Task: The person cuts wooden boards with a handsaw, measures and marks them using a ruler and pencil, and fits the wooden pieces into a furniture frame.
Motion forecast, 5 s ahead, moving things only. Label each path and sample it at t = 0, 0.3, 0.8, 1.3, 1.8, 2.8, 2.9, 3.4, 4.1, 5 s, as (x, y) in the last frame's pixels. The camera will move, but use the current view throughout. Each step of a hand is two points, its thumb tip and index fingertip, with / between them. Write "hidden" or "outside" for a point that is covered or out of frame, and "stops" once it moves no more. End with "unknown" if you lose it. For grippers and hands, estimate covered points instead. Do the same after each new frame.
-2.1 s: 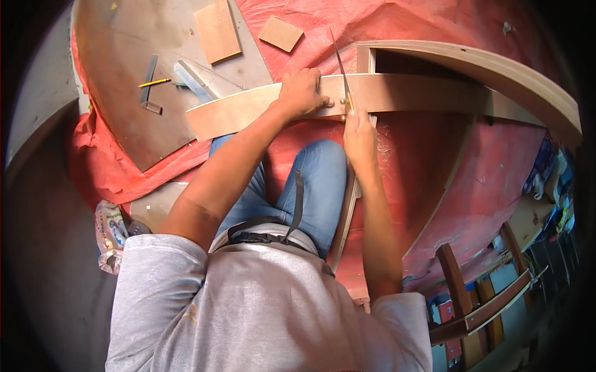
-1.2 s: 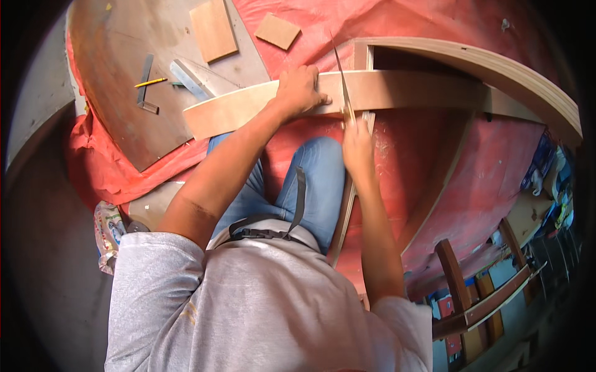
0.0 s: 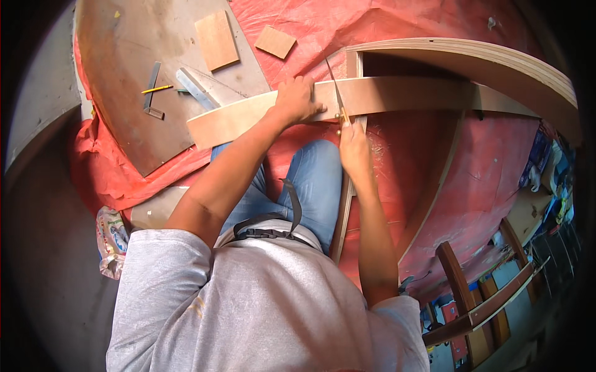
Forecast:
handsaw with yellow handle: (340, 100) (348, 126) (353, 134) (355, 150) (355, 146) (344, 124) (341, 107) (339, 99) (352, 147) (354, 158)
right hand: (347, 124)/(347, 131) (358, 151)/(358, 160) (357, 164)/(362, 168) (365, 172)/(366, 181) (357, 163)/(361, 169) (352, 143)/(353, 152) (347, 129)/(349, 137) (347, 121)/(349, 127) (355, 164)/(356, 166) (361, 177)/(361, 187)

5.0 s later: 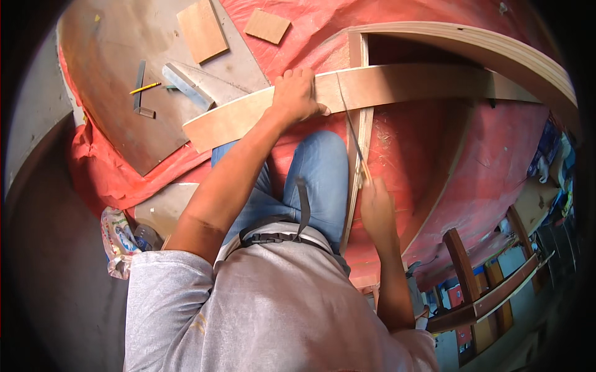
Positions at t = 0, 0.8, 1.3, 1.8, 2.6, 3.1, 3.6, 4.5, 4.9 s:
handsaw with yellow handle: (359, 152) (352, 124) (353, 122) (358, 142) (344, 105) (344, 105) (344, 99) (343, 97) (347, 111)
right hand: (367, 173)/(367, 183) (363, 156)/(364, 162) (363, 157)/(364, 163) (366, 169)/(367, 174) (351, 132)/(354, 137) (349, 128)/(352, 135) (350, 121)/(351, 128) (349, 118)/(351, 123) (355, 141)/(356, 146)

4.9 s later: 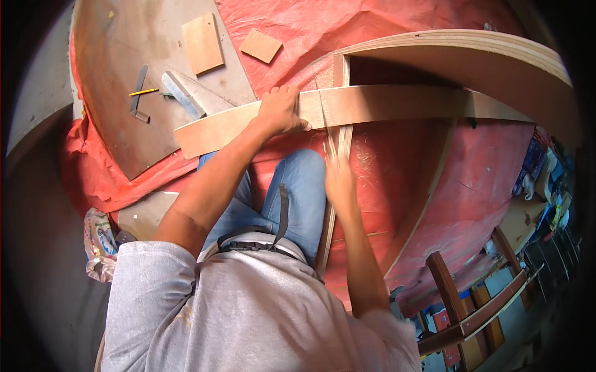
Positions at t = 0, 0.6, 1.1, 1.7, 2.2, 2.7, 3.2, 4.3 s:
handsaw with yellow handle: (327, 128) (326, 122) (327, 124) (325, 117) (325, 116) (324, 113) (325, 118) (324, 120)
left hand: (308, 125)/(295, 93) (307, 123)/(294, 91) (309, 119)/(297, 87) (315, 122)/(321, 81) stops
right hand: (334, 157)/(334, 162) (331, 144)/(333, 151) (330, 145)/(332, 151) (329, 139)/(330, 146) (328, 137)/(330, 144) (329, 131)/(331, 139) (328, 137)/(329, 144) (329, 147)/(330, 151)

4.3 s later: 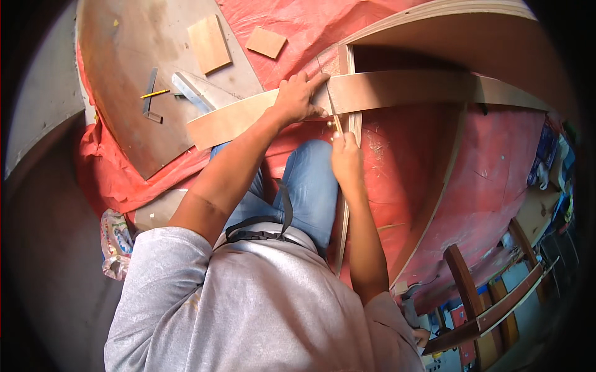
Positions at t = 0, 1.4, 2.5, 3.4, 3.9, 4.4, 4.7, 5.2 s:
handsaw with yellow handle: (333, 111) (333, 110) (341, 151) (330, 110) (337, 127) (331, 108) (344, 150) (338, 134)
right hand: (339, 137)/(341, 141) (338, 132)/(340, 139) (351, 184)/(351, 185) (337, 133)/(339, 141) (346, 157)/(346, 162) (339, 134)/(341, 139) (355, 182)/(355, 185) (346, 166)/(348, 171)

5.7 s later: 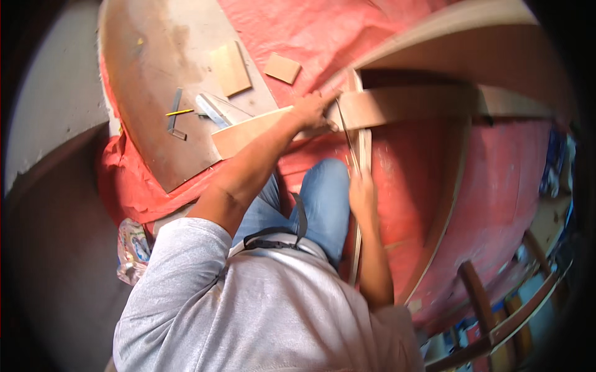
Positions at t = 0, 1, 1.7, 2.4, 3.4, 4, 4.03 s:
handsaw with yellow handle: (351, 149) (355, 151) (337, 148) (285, 78) stops
short plywood strip: (275, 126) (277, 130) (230, 142) (187, 223) (296, 161) (327, 160) (327, 160)
silver hand plane: (213, 112) (213, 112) (213, 112) (220, 117) (355, 253) (389, 231) (389, 227)
left hand: (335, 126)/(341, 89) (338, 130)/(347, 92) (283, 125)/(280, 88) (182, 171)/(185, 177) (366, 194)/(369, 153) (341, 198)/(358, 159) (341, 196)/(357, 158)
right hand: (356, 169)/(357, 169) (361, 179)/(362, 182) (340, 178)/(346, 173) (238, 134)/(248, 122) (357, 247)/(350, 239) (384, 230)/(376, 225) (385, 227)/(376, 222)

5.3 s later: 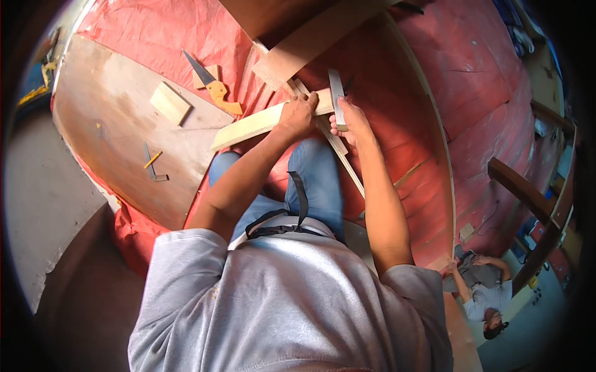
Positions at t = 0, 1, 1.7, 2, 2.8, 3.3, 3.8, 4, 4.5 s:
silver hand plane: (338, 100) (338, 116) (333, 98) (333, 100) (336, 108) (337, 111) (342, 128) (367, 129) (356, 143)
left hand: (312, 112)/(308, 89) (317, 122)/(312, 97) (316, 120)/(312, 96) (317, 122)/(313, 97) (317, 123)/(312, 98) (317, 121)/(312, 96) (316, 121)/(312, 97) (315, 120)/(312, 95) (309, 107)/(309, 98)
right hand: (340, 94)/(334, 103) (346, 115)/(340, 125) (338, 96)/(331, 105) (342, 103)/(336, 112) (343, 108)/(338, 118) (348, 117)/(343, 128) (351, 132)/(348, 142) (373, 136)/(365, 145) (354, 144)/(349, 152)

